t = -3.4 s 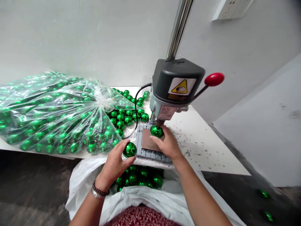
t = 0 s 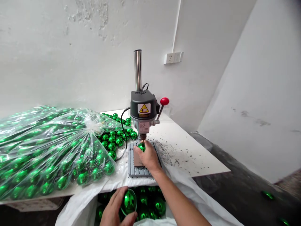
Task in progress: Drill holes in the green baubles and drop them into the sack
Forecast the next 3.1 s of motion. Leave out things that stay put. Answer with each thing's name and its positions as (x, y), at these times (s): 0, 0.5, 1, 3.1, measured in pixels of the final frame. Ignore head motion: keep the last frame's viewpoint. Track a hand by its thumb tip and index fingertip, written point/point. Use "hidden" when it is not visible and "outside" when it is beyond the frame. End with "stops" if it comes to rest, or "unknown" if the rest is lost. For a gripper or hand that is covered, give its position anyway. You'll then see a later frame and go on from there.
green bauble: (129, 201) (130, 203) (130, 206) outside
left hand: (126, 211)/(126, 188) (129, 212)/(128, 189) (129, 218)/(128, 192) outside/(119, 214)

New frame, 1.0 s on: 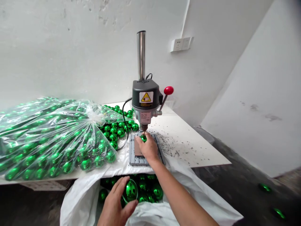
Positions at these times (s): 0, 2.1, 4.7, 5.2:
green bauble: (130, 190) (120, 207) (121, 170) (126, 159)
white sack: (143, 200) hidden (152, 211) (153, 211)
left hand: (129, 200)/(129, 178) (123, 207)/(120, 197) (119, 170)/(121, 167) (128, 159)/(125, 151)

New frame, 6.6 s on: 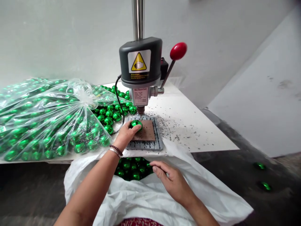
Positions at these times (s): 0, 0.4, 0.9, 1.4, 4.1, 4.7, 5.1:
green bauble: (136, 126) (138, 125) (141, 126) (139, 123) stops
left hand: (141, 126)/(138, 124) (142, 126)/(139, 122) (144, 130)/(140, 121) (142, 125)/(142, 120) (146, 130)/(142, 122) (146, 128)/(144, 122) (145, 126)/(144, 122)
right hand: (154, 167)/(149, 166) (155, 169)/(149, 169) (158, 154)/(153, 153) (143, 125)/(138, 118) outside/(177, 39) (176, 40)/(170, 61) (179, 37)/(169, 57)

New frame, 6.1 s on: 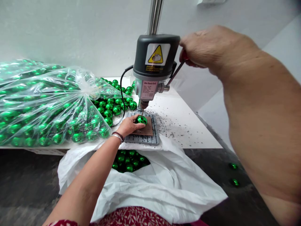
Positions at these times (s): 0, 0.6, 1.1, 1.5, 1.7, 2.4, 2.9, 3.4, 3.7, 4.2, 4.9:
green bauble: (141, 121) (142, 121) (142, 121) (142, 122) (142, 121) (142, 122) (140, 124) (124, 168) hidden hidden hidden
green bauble: hidden (109, 122) (109, 122) (109, 122) (109, 122) (109, 122) (109, 122) (109, 121) (109, 120) (126, 119) (137, 119)
drill press lever with red knob: (185, 56) (192, 72) (190, 88) (189, 92) (190, 92) (180, 111) (193, 68) (191, 69) (192, 69) (191, 66) (193, 62)
left hand: (144, 126)/(141, 116) (144, 126)/(141, 116) (144, 126)/(141, 116) (144, 126)/(141, 116) (144, 126)/(141, 116) (145, 126)/(141, 117) (141, 130)/(141, 121) (114, 120)/(114, 117) (112, 125)/(108, 119) (124, 115)/(127, 117) (141, 119)/(138, 115)
right hand: (182, 45)/(181, 61) (193, 54)/(188, 72) (188, 75)/(187, 86) (186, 82)/(182, 89) (185, 85)/(182, 92) (176, 105)/(174, 107) (191, 45)/(186, 62) (195, 48)/(184, 62) (195, 40)/(185, 60) (194, 40)/(188, 59) (187, 47)/(195, 58)

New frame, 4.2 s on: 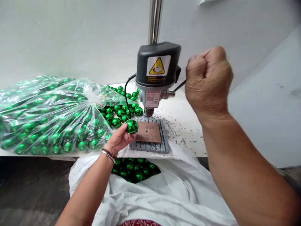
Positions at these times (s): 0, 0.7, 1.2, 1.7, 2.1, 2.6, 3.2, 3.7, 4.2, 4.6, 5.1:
green bauble: (132, 127) (144, 126) (148, 127) (149, 128) (148, 129) (149, 129) (149, 129) (149, 129) (143, 138) (136, 184) (136, 184)
drill press lever with red knob: (197, 72) (200, 68) (202, 65) (203, 79) (203, 91) (203, 102) (195, 113) (189, 120) (204, 67) stops
left hand: (130, 123)/(133, 125) (148, 126)/(145, 121) (152, 132)/(146, 121) (153, 132)/(148, 122) (152, 132)/(150, 125) (152, 134)/(150, 125) (152, 134)/(150, 127) (152, 134)/(150, 126) (145, 145)/(145, 133) (129, 144)/(129, 135) (120, 130)/(119, 124)
right hand: (196, 49)/(192, 66) (190, 55)/(200, 65) (194, 53)/(203, 63) (195, 70)/(197, 81) (192, 85)/(193, 90) (187, 95)/(192, 100) (184, 107)/(188, 109) (181, 114)/(183, 115) (192, 63)/(191, 70) (196, 60)/(190, 70) (196, 59)/(191, 69)

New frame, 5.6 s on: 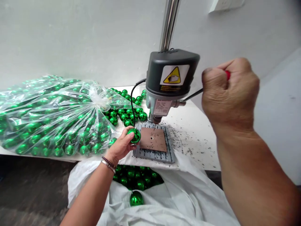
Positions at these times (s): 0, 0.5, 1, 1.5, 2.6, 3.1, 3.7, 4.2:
green bauble: (134, 136) (140, 132) (146, 132) (150, 133) (152, 135) stops
drill press lever with red knob: (223, 76) (225, 76) (224, 76) (224, 76) (223, 72) (225, 77) (223, 111) (217, 120)
left hand: (136, 133)/(135, 128) (143, 130)/(140, 126) (151, 133)/(146, 126) (154, 139)/(150, 126) (155, 140)/(151, 128) (157, 141)/(154, 129) (157, 141)/(155, 131) (157, 141)/(156, 132)
right hand: (211, 68)/(209, 78) (210, 69)/(212, 78) (209, 69)/(215, 78) (208, 68)/(218, 77) (207, 66)/(218, 76) (212, 70)/(216, 80) (208, 103)/(209, 108) (201, 113)/(203, 116)

